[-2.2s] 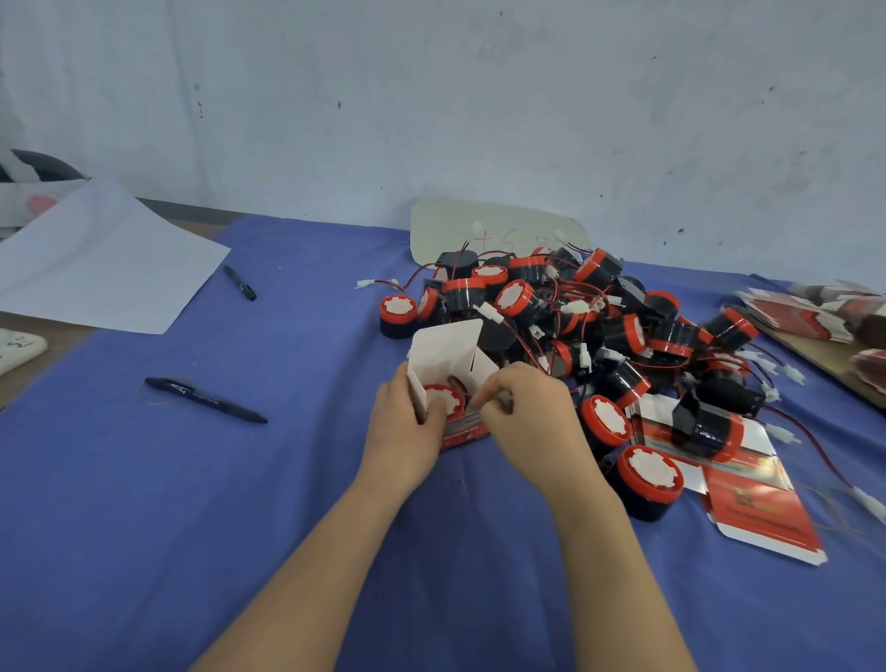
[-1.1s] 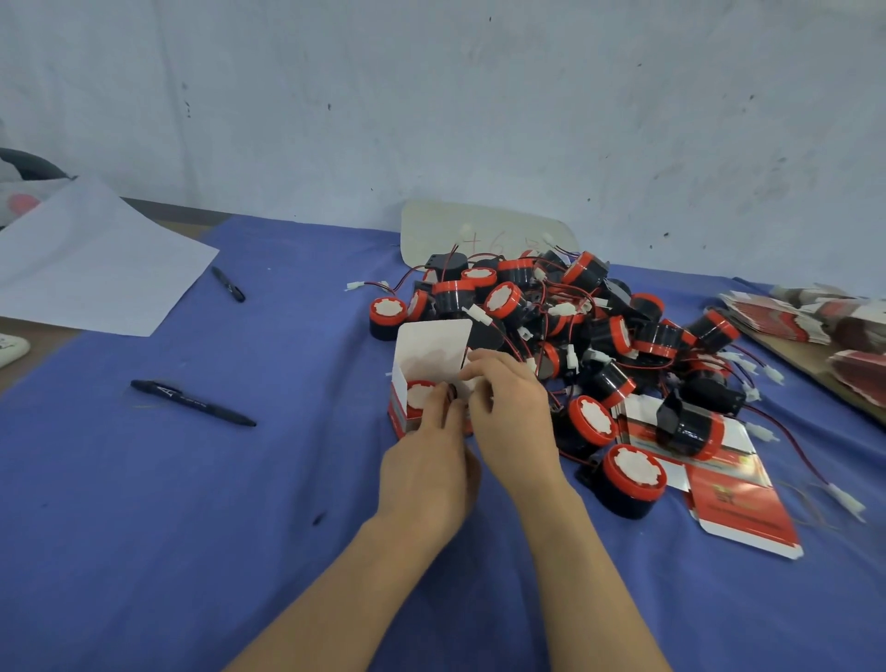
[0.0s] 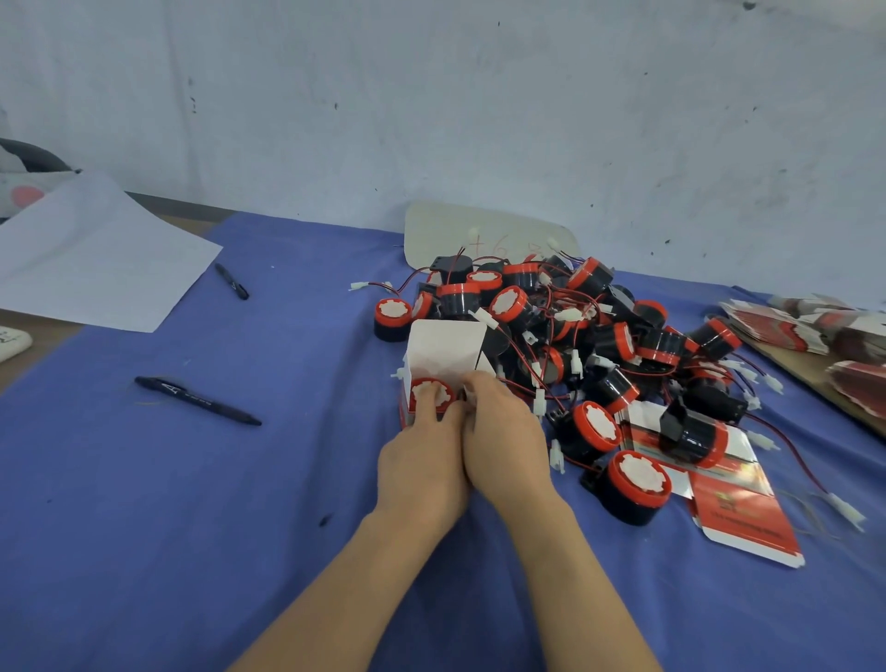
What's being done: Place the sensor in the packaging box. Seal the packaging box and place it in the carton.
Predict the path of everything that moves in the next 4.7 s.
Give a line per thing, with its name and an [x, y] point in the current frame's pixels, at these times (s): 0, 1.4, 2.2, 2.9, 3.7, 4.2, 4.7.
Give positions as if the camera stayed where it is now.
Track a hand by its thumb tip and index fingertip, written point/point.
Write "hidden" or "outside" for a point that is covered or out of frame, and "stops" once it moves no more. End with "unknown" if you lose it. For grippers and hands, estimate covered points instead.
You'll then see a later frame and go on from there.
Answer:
red and white packaging box: [440, 388] [441, 399] [454, 410] [449, 406] [446, 408] [435, 401] [480, 367]
left hand: [462, 442]/[464, 394] [410, 390]/[394, 342] [409, 393]/[439, 389] [439, 405]/[433, 365] [421, 394]/[440, 372] [418, 390]/[414, 357] [463, 346]/[453, 312]
right hand: [471, 395]/[457, 375] [478, 374]/[467, 361] [485, 406]/[462, 411] [461, 410]/[465, 368] [465, 389]/[454, 387] [465, 398]/[457, 376] [503, 359]/[513, 340]

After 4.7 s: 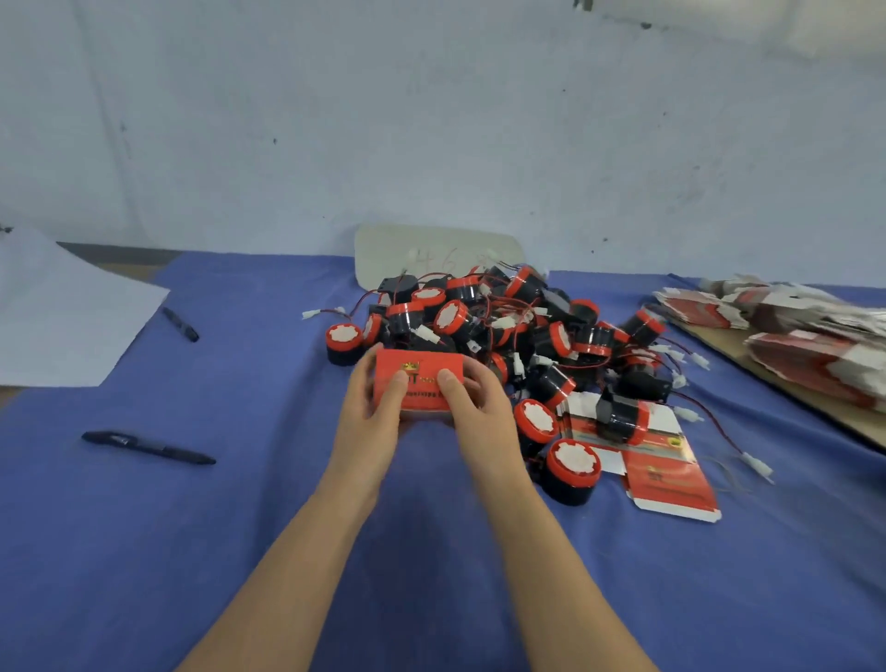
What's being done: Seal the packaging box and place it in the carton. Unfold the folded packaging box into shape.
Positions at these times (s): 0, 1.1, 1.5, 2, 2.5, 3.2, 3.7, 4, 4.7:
red and white packaging box: [651, 457] [651, 457] [642, 448] [661, 445] [693, 445] [487, 333] [354, 363] [365, 376] [353, 376]
red and black round sensor: [623, 420] [623, 420] [623, 420] [635, 414] [557, 420] stops
left hand: [400, 365]/[388, 335] [786, 390]/[789, 376] [655, 459]/[671, 466] [656, 450]/[652, 441] [652, 411]/[675, 415] [482, 288]/[443, 287] [320, 324]/[295, 345] [333, 354]/[312, 368] [322, 360]/[302, 365]
right hand: [439, 372]/[449, 353] [834, 457]/[819, 432] [660, 474]/[688, 468] [714, 453]/[733, 423] [764, 458]/[797, 439] [535, 333]/[560, 300] [366, 375]/[389, 340] [393, 373]/[413, 338] [375, 377]/[386, 340]

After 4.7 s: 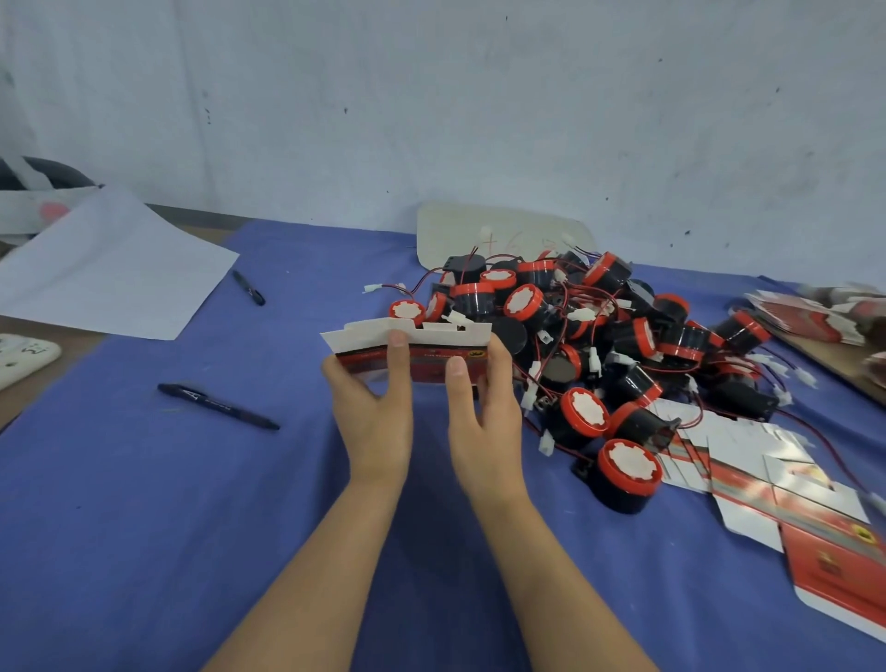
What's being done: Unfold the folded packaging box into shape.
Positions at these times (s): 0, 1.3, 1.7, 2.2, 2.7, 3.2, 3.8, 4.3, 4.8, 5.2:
red and white packaging box: [419, 355] [442, 370] [462, 375] [435, 381] [474, 414] [479, 416] [471, 423] [471, 430] [470, 441] [472, 472]
left hand: [397, 334]/[371, 338] [394, 331]/[430, 322] [430, 361]/[441, 320] [402, 365]/[411, 326] [478, 363]/[473, 330] [473, 361]/[469, 338] [460, 360]/[458, 374] [465, 360]/[458, 388] [472, 361]/[469, 385] [512, 382]/[503, 393]
right hand: [453, 358]/[467, 318] [465, 349]/[464, 321] [483, 372]/[481, 318] [450, 357]/[439, 358] [518, 342]/[486, 368] [514, 342]/[482, 377] [498, 346]/[470, 359] [497, 349]/[486, 376] [500, 359]/[497, 366] [488, 412]/[463, 421]

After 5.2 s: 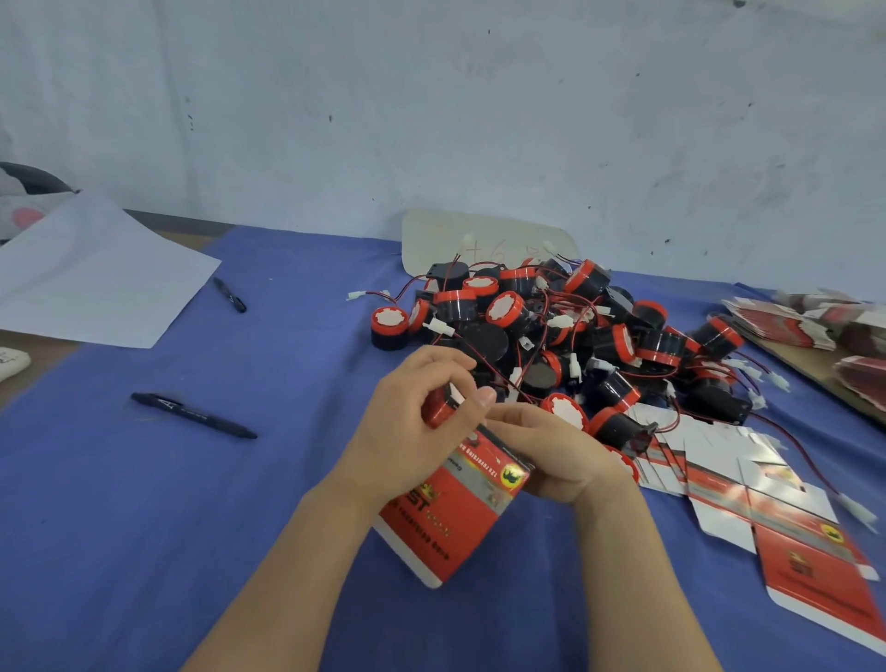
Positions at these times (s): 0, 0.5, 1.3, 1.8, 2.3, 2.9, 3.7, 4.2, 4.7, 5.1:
red and white packaging box: [450, 478] [442, 451] [453, 361] [420, 374] [440, 364] [436, 371] [447, 374] [449, 365] [421, 387] [364, 383]
left hand: [489, 388]/[481, 399] [448, 354]/[447, 383] [424, 354]/[424, 311] [374, 344]/[404, 351] [440, 353]/[406, 307] [404, 359]/[412, 321] [463, 365]/[445, 339] [474, 398]/[432, 356] [401, 374]/[393, 352] [312, 376]/[300, 363]
right hand: [466, 418]/[442, 428] [486, 366]/[441, 399] [483, 342]/[492, 312] [430, 377]/[419, 398] [447, 377]/[422, 378] [450, 364]/[416, 364] [462, 355]/[423, 347] [442, 374]/[428, 379] [393, 435]/[397, 441] [463, 380]/[456, 353]

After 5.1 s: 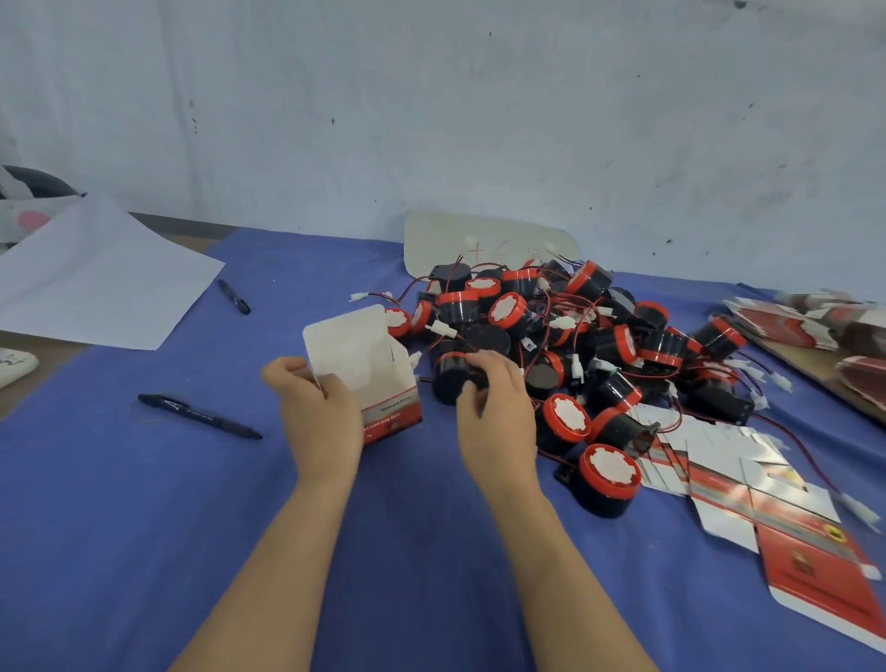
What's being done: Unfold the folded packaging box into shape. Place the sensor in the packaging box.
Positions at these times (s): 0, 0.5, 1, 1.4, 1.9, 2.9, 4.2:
red and white packaging box: [368, 384] [390, 394] [357, 380] [427, 407] [413, 397] [431, 396] [432, 400]
red and black round sensor: [455, 377] [445, 391] [437, 404] [457, 346] [420, 387] [417, 408] [423, 411]
left hand: [316, 378]/[305, 364] [344, 387]/[363, 361] [308, 370]/[319, 359] [399, 370]/[417, 377] [397, 371]/[416, 364] [408, 397]/[395, 358] [417, 397]/[412, 369]
right hand: [466, 381]/[459, 355] [433, 414]/[464, 363] [417, 411]/[445, 399] [434, 360]/[466, 321] [405, 402]/[422, 385] [510, 377]/[509, 389] [453, 378]/[469, 326]

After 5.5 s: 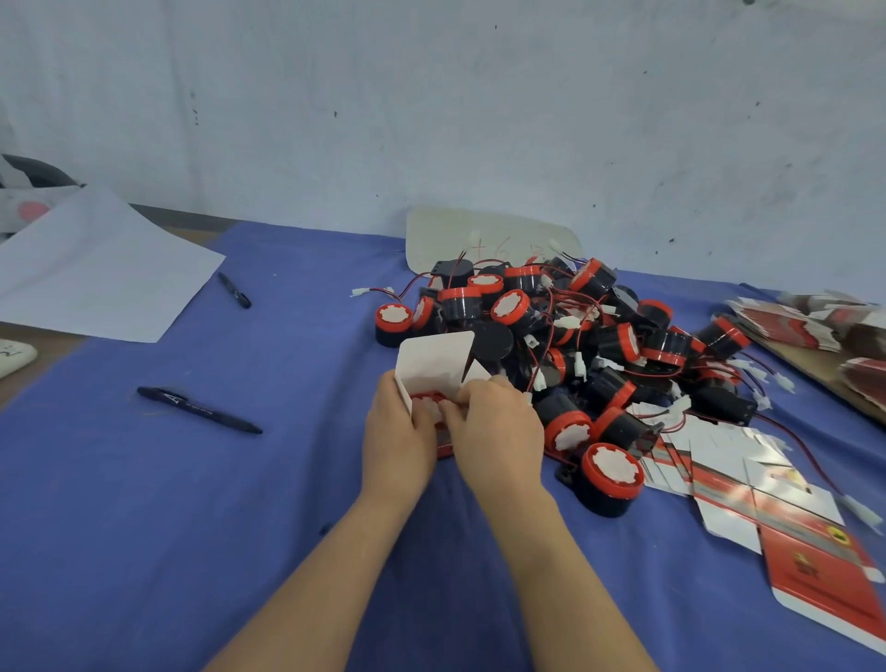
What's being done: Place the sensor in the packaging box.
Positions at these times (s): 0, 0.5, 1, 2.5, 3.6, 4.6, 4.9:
red and white packaging box: [435, 392] [439, 397] [427, 389] [428, 385] [434, 386] [446, 406] [444, 406]
right hand: [450, 389]/[462, 400] [473, 397]/[472, 405] [461, 407]/[445, 363] [444, 399]/[453, 424] [446, 398]/[442, 399] [496, 362]/[486, 347] [497, 376]/[490, 359]

